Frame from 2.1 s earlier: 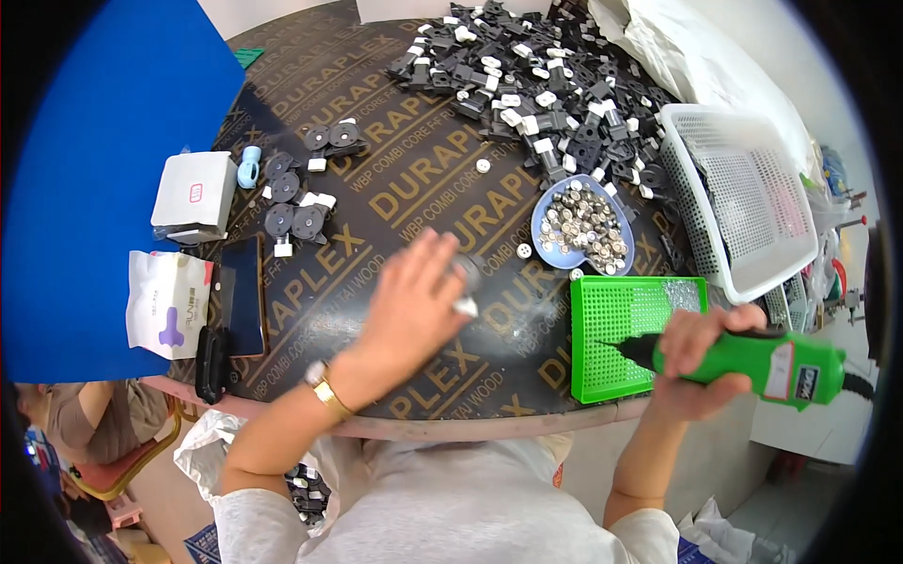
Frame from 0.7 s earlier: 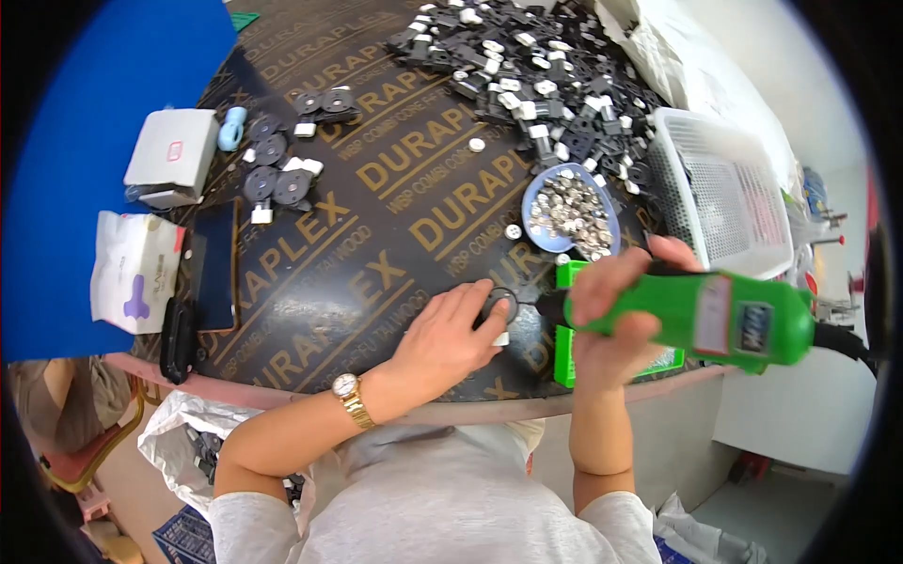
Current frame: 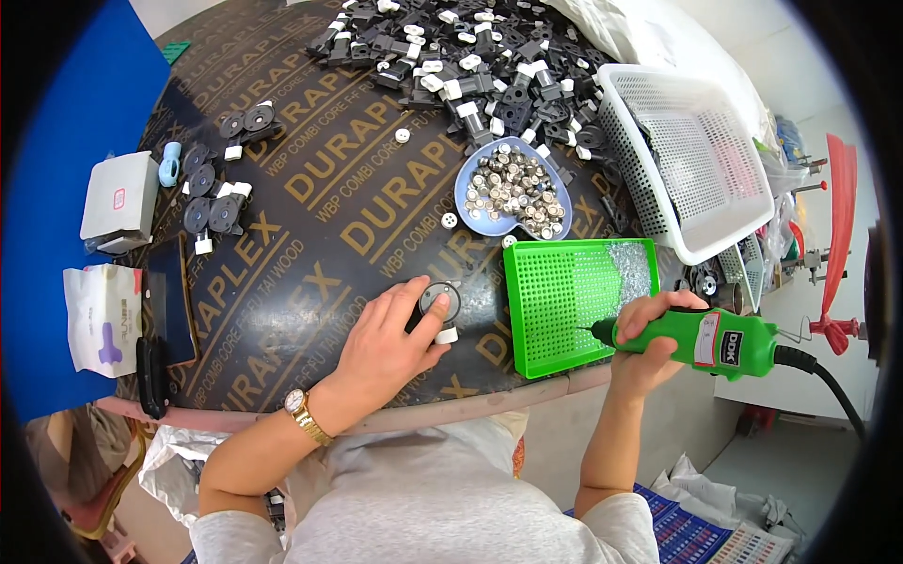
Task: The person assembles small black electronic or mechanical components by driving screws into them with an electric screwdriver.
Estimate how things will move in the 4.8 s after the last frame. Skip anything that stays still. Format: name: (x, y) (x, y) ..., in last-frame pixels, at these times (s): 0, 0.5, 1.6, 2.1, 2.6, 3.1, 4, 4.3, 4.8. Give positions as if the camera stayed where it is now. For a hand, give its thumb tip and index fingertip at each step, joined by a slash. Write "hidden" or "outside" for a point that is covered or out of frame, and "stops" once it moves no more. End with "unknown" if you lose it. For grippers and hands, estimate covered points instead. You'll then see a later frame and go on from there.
green electric screwdriver: (696, 336) (689, 343) (549, 231) (547, 260) (701, 334) (688, 354) (688, 352) (690, 345) (605, 334)
left hand: (435, 347)/(447, 300) (435, 347)/(449, 300) (441, 345)/(455, 301) (445, 346)/(455, 302) (430, 340)/(435, 300) (427, 328)/(428, 302) (426, 329)/(431, 281) (427, 327)/(428, 280) (439, 331)/(429, 284)

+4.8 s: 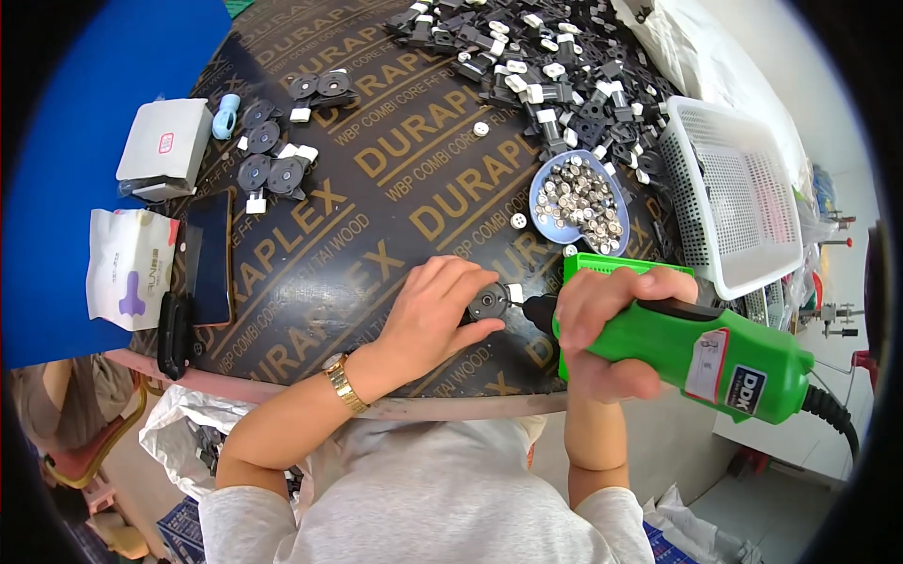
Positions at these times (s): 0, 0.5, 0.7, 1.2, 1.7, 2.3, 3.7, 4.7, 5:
green electric screwdriver: (680, 348) (651, 330) (628, 317) (661, 307) (733, 359) (725, 370) (693, 349) (657, 335) (647, 300)
round black component with white tab: (488, 300) (489, 301) (489, 301) (488, 302) (206, 451) hidden hidden hidden hidden
round black component with white tab: (286, 175) (286, 175) (286, 175) (286, 175) (286, 175) (286, 175) (495, 310) stops
left hand: (493, 326)/(493, 279) (494, 328)/(496, 277) (494, 325)/(494, 280) (495, 329)/(491, 288) (226, 458)/(216, 438) (224, 345)/(212, 332) (483, 349)/(501, 312) stops
right hand: (640, 425)/(654, 282) (575, 375)/(595, 259) (499, 330)/(561, 249) (575, 318)/(621, 225) (717, 371)/(719, 314) (701, 376)/(713, 326) (653, 393)/(654, 275) (545, 362)/(591, 264) (536, 278)/(584, 251)

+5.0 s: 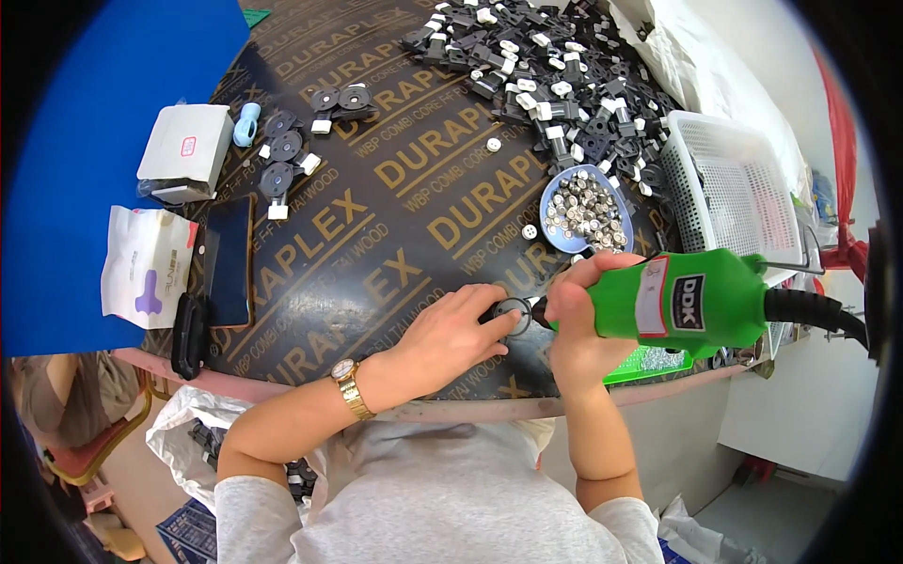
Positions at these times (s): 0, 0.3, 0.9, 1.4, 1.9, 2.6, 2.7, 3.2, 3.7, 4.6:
green electric screwdriver: (652, 300) (657, 303) (735, 387) (723, 394) (731, 392) (653, 325) (660, 314) (721, 340) (735, 395) (730, 408)
round black component with white tab: (511, 316) (511, 316) (497, 317) (492, 317) (507, 311) (509, 313) (511, 313) (519, 320) (497, 326) (501, 332)
left hand: (499, 351)/(514, 318) (500, 352)/(515, 320) (468, 337)/(497, 322) (468, 349)/(491, 327) (489, 355)/(506, 322) (492, 357)/(511, 321) (495, 358)/(513, 321) (509, 360)/(519, 329) (479, 351)/(485, 340) (475, 352)/(500, 330)
right hand: (551, 282)/(593, 257) (557, 291)/(603, 249) (721, 406)/(727, 341) (700, 414)/(720, 352) (720, 455)/(731, 337) (547, 339)/(591, 263) (533, 312)/(595, 261) (678, 369)/(693, 265) (724, 423)/(729, 349) (721, 464)/(737, 358)

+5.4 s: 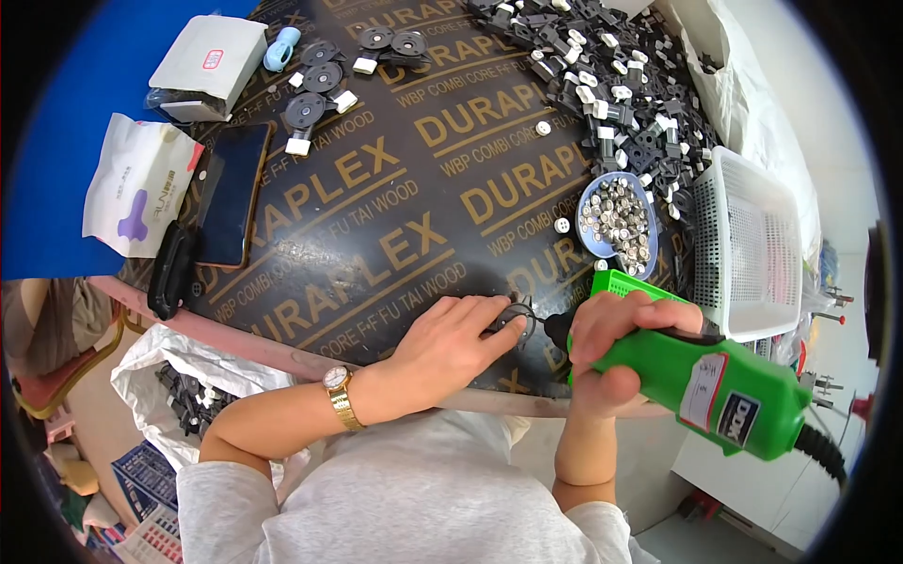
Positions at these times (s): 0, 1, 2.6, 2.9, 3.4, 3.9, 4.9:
green electric screwdriver: (687, 378) (731, 423) (745, 411) (738, 343) (713, 323) (682, 281) (722, 429)
round black component with white tab: (515, 321) (339, 365) hidden hidden hidden hidden hidden
round black component with white tab: (305, 111) (305, 111) (439, 224) (518, 288) (518, 293) stops
left hand: (487, 350)/(519, 323) (340, 363)/(344, 355) (412, 251)/(436, 217) (498, 313)/(516, 288) (498, 317)/(518, 288) (504, 317)/(520, 291) (509, 334)/(519, 307)
right hand: (594, 420)/(648, 318) (720, 445)/(727, 379) (740, 441)/(745, 348) (709, 375)/(694, 256) (658, 346)/(662, 233) (580, 280)/(621, 232) (710, 403)/(723, 383)

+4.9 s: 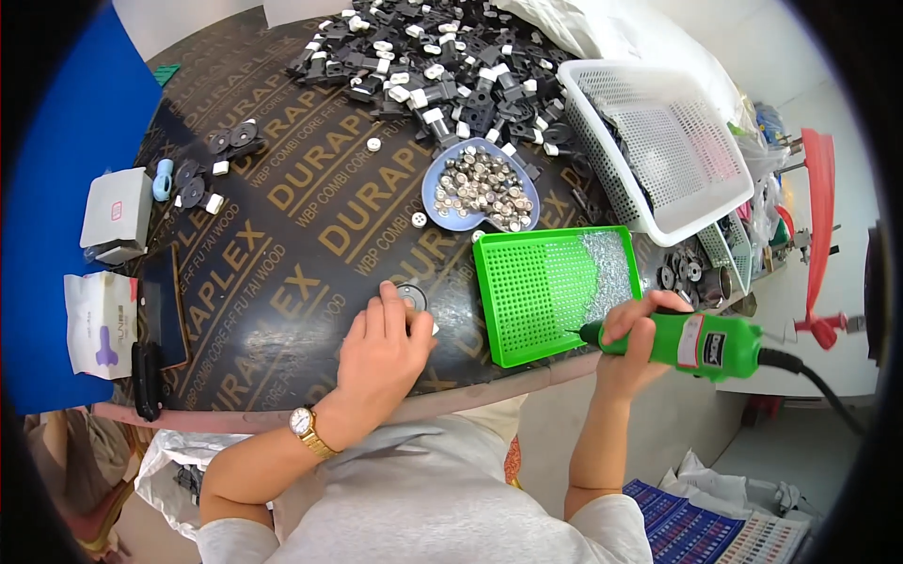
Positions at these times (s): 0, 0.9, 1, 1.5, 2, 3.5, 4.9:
green electric screwdriver: (680, 341) (679, 344) (684, 348) (705, 368) (690, 369) (518, 327) (673, 348)
left hand: (423, 339)/(410, 312) (423, 340)/(413, 312) (422, 342)/(414, 310) (509, 367)/(527, 333) (510, 364)/(506, 352) (432, 331)/(426, 279) (413, 344)/(411, 288)
right hand: (644, 320)/(660, 290) (649, 335)/(664, 295) (654, 337)/(668, 296) (692, 372)/(688, 310) (683, 404)/(663, 322) (398, 351)/(449, 266) (649, 366)/(665, 296)

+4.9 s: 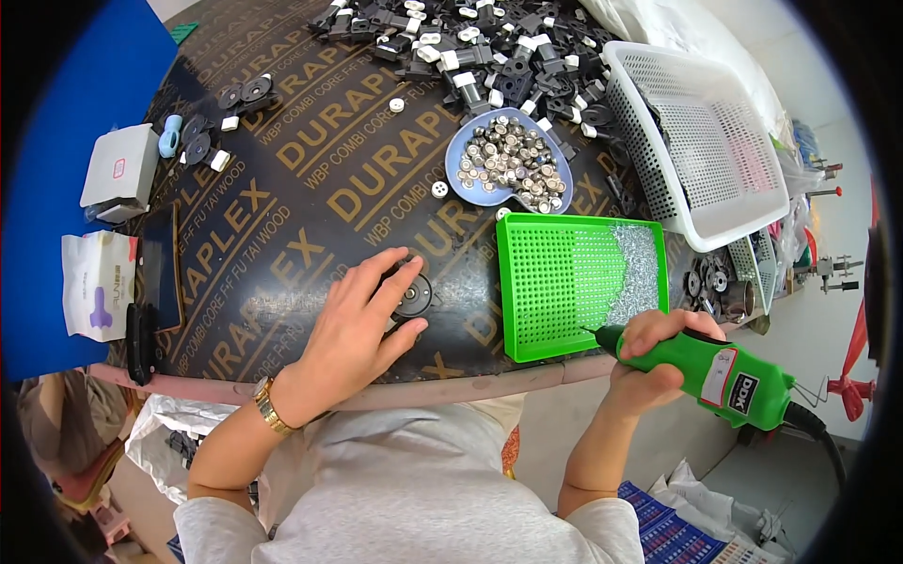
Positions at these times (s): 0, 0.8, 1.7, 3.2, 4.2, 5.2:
green electric screwdriver: (701, 369) (708, 386) (553, 263) (710, 335) (705, 354) (560, 246)
round black component with white tab: (412, 295) (415, 292) (421, 295) (227, 446) hidden hidden
round black component with white tab: (198, 148) (198, 148) (198, 148) (198, 148) (200, 152) (417, 275)
left hand: (417, 326)/(419, 264) (415, 324)/(419, 270) (427, 323)/(421, 271) (230, 447)/(240, 428) (223, 196)/(201, 162) (428, 323)/(420, 269)
right hand: (675, 388)/(699, 308) (699, 453)/(714, 291) (396, 259)/(473, 197) (683, 370)/(686, 278) (682, 380)/(694, 291) (465, 317)/(487, 170)

